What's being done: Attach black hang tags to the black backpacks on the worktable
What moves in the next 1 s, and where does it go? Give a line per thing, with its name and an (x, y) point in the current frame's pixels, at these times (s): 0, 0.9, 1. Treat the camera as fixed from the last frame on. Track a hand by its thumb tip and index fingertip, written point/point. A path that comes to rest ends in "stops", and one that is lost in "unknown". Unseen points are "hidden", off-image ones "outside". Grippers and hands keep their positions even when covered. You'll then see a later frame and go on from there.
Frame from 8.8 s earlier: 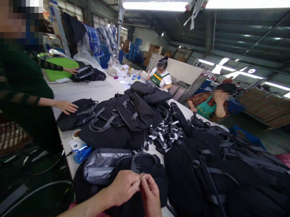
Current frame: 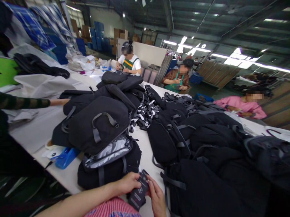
bunch of black hang tags: (139, 190) (139, 184) (139, 188)
left hand: (140, 188)/(144, 186) (134, 171)/(134, 172) (136, 176)/(138, 179)

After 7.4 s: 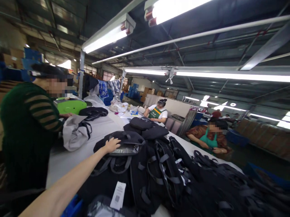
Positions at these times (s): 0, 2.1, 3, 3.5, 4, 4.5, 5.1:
black bag with grey handles and silver lining: (103, 207) outside outside outside outside outside outside
left hand: (120, 143)/(121, 140) outside outside outside outside outside outside

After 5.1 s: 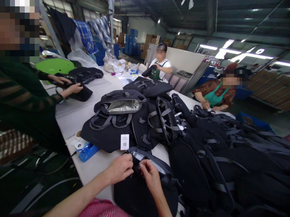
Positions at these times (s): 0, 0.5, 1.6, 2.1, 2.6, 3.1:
left hand: (132, 171)/(130, 173) (136, 174)/(136, 172) (138, 171)/(137, 175) stops
right hand: (141, 164)/(140, 168) (142, 168)/(140, 171) (141, 170)/(139, 174) (143, 171)/(140, 171) stops

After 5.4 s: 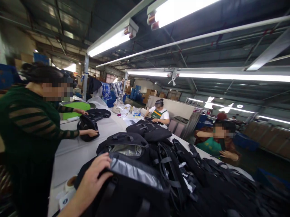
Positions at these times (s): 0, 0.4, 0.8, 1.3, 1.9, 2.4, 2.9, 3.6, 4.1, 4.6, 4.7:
black bag with grey handles and silver lining: (129, 187) (111, 161) (105, 162) (109, 157) (111, 159) stops
left hand: (111, 170)/(110, 171) (102, 164)/(104, 152) (97, 163)/(99, 151) (103, 176)/(99, 160) outside/(114, 215) outside outside outside outside outside outside

